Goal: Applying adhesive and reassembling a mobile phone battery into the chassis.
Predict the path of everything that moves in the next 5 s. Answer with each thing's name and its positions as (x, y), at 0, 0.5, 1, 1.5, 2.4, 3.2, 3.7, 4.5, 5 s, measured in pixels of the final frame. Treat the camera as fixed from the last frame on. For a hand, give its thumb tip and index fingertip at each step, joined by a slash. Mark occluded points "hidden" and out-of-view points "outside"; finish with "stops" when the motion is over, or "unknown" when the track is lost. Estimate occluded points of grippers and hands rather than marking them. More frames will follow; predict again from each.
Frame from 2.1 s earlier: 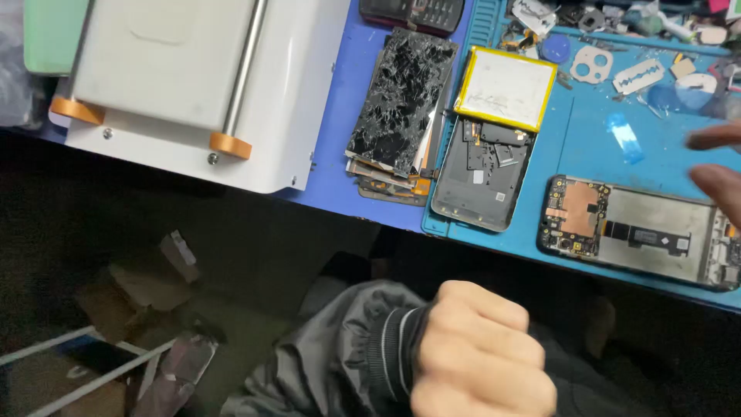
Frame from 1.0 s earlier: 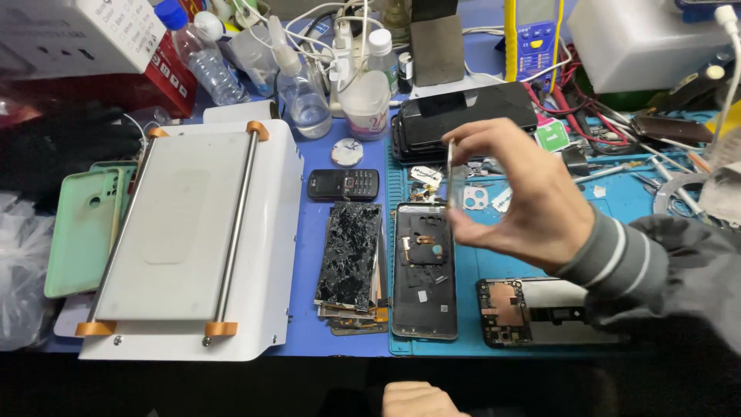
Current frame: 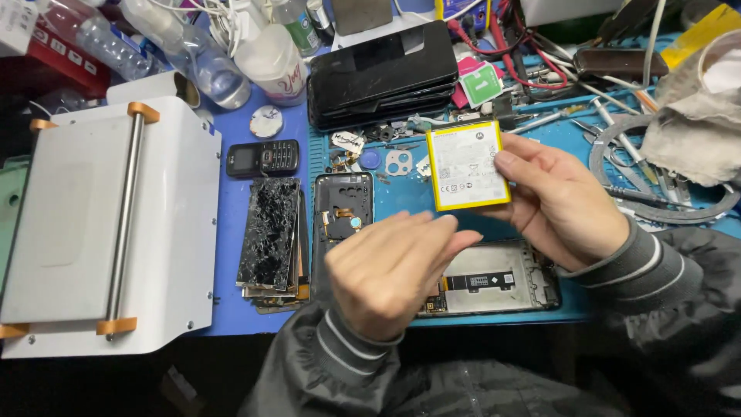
yellow-edged phone battery: (469, 166) (449, 187) (529, 170) (643, 206) (628, 220) (621, 209) stops
open phone chassis with circuit board: (480, 279) (480, 279) (480, 279) (483, 273) (481, 281) (492, 289) (484, 247) (469, 229) (466, 222)
left hand: (468, 232)/(450, 223) (437, 224)/(424, 228) (365, 268)/(359, 239) (494, 308)/(464, 231) (490, 316)/(462, 248) (483, 317)/(474, 254) (484, 301)/(468, 222) (465, 271)/(457, 206) (481, 251)/(461, 190)
right hand: (504, 159)/(469, 145) (492, 180)/(466, 163) (590, 181)/(578, 173) (688, 233)/(690, 218) (666, 244)/(681, 227) (537, 260)/(523, 248) (514, 212)/(511, 209) (558, 198)/(553, 174) (695, 207)/(692, 176)

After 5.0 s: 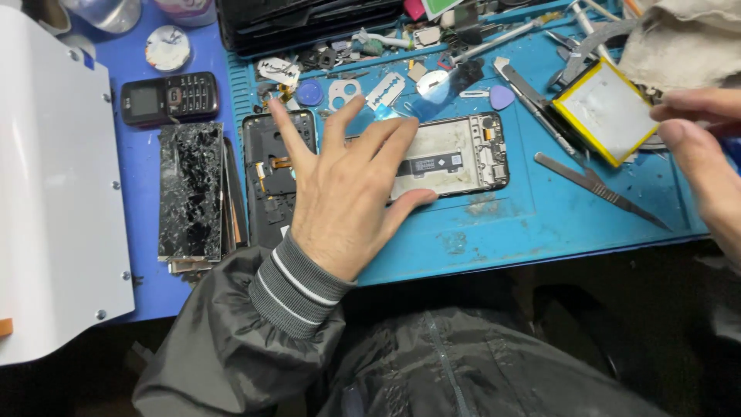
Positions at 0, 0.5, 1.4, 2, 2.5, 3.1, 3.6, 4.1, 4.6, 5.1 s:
yellow-edged phone battery: (607, 112) (603, 118) (419, 259) (416, 250) (420, 252) (424, 233) stops
off-white cleaning cloth: (685, 49) (685, 49) (685, 49) (685, 49) (685, 49) (685, 49) outside outside outside outside
clear spray bottle: (110, 12) (110, 12) (110, 12) (110, 12) (110, 12) (110, 12) (110, 12) (110, 12) (110, 12) outside
left hand: (439, 194)/(414, 119) (432, 197)/(407, 80) (398, 297)/(395, 292) (377, 292)/(374, 282) (372, 283)/(379, 286) (382, 302)/(393, 297) (459, 345)/(478, 345) outside outside/(262, 386) outside
right hand: (676, 128)/(677, 91) (583, 141)/(625, 73) (446, 300)/(432, 257) (449, 270)/(440, 237) (452, 272)/(442, 243) (577, 196)/(585, 170) outside (584, 275)/(574, 272) outside outside

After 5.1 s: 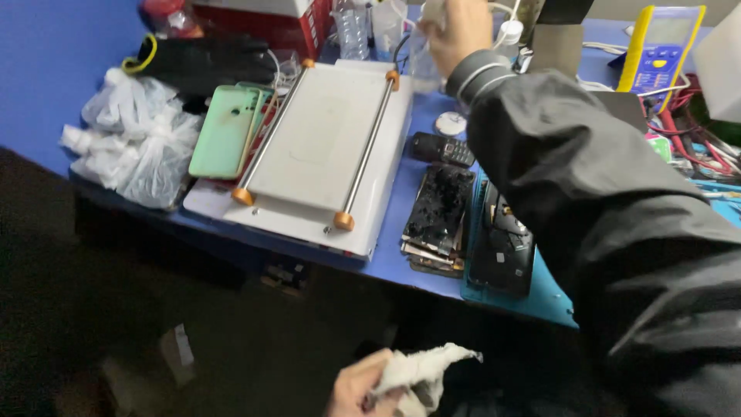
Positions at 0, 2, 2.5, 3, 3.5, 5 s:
off-white cleaning cloth: (419, 375) (403, 363) (435, 358) outside outside (639, 333)
clear spray bottle: (426, 52) hidden (485, 64) hidden hidden hidden
left hand: (411, 384)/(419, 364) (372, 363)/(379, 379) (402, 360)/(401, 374) (626, 399)/(629, 390) outside (651, 357)/(659, 351)

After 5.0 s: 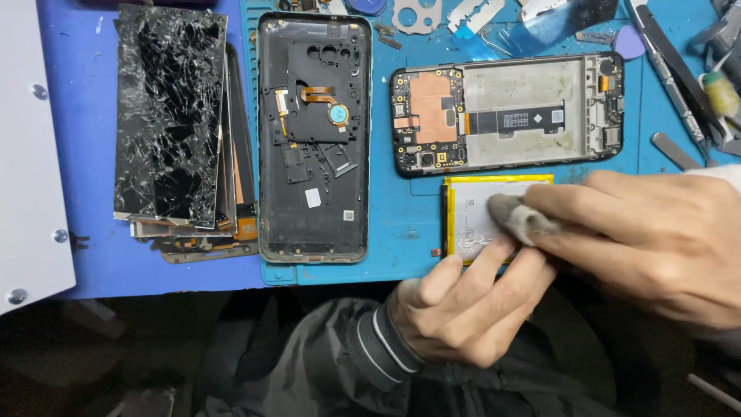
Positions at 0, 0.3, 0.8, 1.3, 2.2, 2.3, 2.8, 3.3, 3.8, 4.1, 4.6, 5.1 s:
off-white cleaning cloth: (523, 220) (546, 211) (545, 210) (549, 211) (559, 203) (533, 204) (497, 216) (511, 204) (515, 197) (502, 219) (506, 241) (512, 242)
left hand: (536, 262)/(549, 246) (536, 260)/(551, 244) (537, 259)/(553, 242) (544, 266)/(555, 245) (545, 261)/(557, 248) (541, 266)/(557, 250) (539, 272)/(555, 253) (534, 281)/(548, 256) (537, 285)/(554, 253) (529, 276)/(552, 255) (522, 272)/(545, 257) (520, 272)/(544, 257)
right hand: (581, 257)/(533, 216) (587, 245)/(538, 209) (596, 245)/(543, 211) (595, 245)/(541, 209) (614, 240)/(549, 203) (600, 246)/(535, 200) (550, 244)/(509, 212) (557, 239)/(521, 218) (575, 241)/(535, 216) (572, 238)/(534, 219) (561, 263)/(526, 246) (563, 260)/(535, 248)

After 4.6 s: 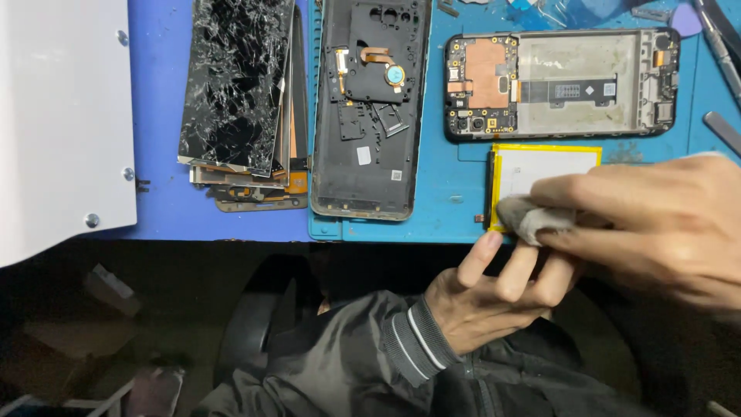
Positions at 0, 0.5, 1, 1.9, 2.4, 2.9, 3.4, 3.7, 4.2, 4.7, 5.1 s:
off-white cleaning cloth: (537, 220) (543, 222) (564, 224) (557, 222) (548, 215) (585, 216) (584, 221) (550, 223) (548, 228) (550, 232) (570, 229)
left hand: (552, 251)/(578, 234) (550, 251)/(579, 233) (553, 255)/(580, 238) (564, 262)/(582, 242) (552, 259)/(577, 241) (564, 258)/(591, 238) (554, 267)/(559, 264) (553, 266)/(559, 266) (556, 269)/(564, 265) (554, 270)/(559, 268) (553, 272)/(555, 270)
right hand: (594, 243)/(558, 225) (595, 241)/(566, 229) (596, 253)/(567, 236) (581, 248)/(564, 226) (583, 248)/(564, 229) (600, 243)/(593, 231) (609, 260)/(595, 239) (628, 254)/(587, 233) (605, 253)/(579, 236) (585, 254)/(578, 239) (600, 253)/(597, 221)

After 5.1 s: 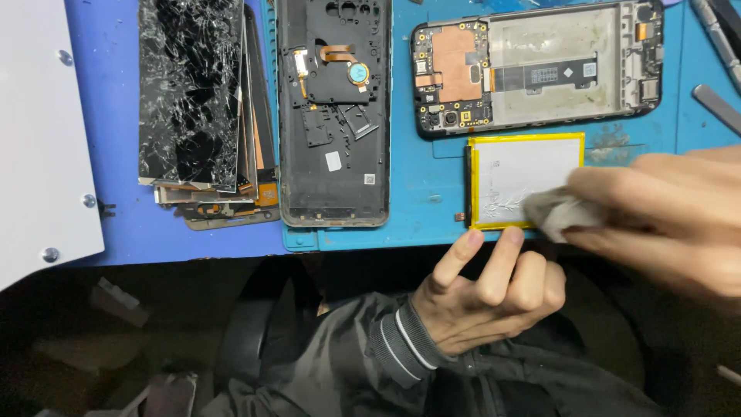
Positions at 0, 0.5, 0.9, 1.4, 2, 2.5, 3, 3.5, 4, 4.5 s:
off-white cleaning cloth: (562, 213) (543, 218) (577, 224) (555, 218) (570, 225) (567, 225) (546, 221) (527, 223) (537, 224) (554, 224)
right hand: (594, 237)/(589, 203) (586, 246)/(577, 224) (598, 250)/(591, 226) (614, 258)/(576, 235) (606, 268)/(575, 235) (606, 261)/(573, 235) (588, 249)/(562, 234) (593, 246)/(559, 236) (587, 251)/(555, 233) (588, 258)/(561, 234)

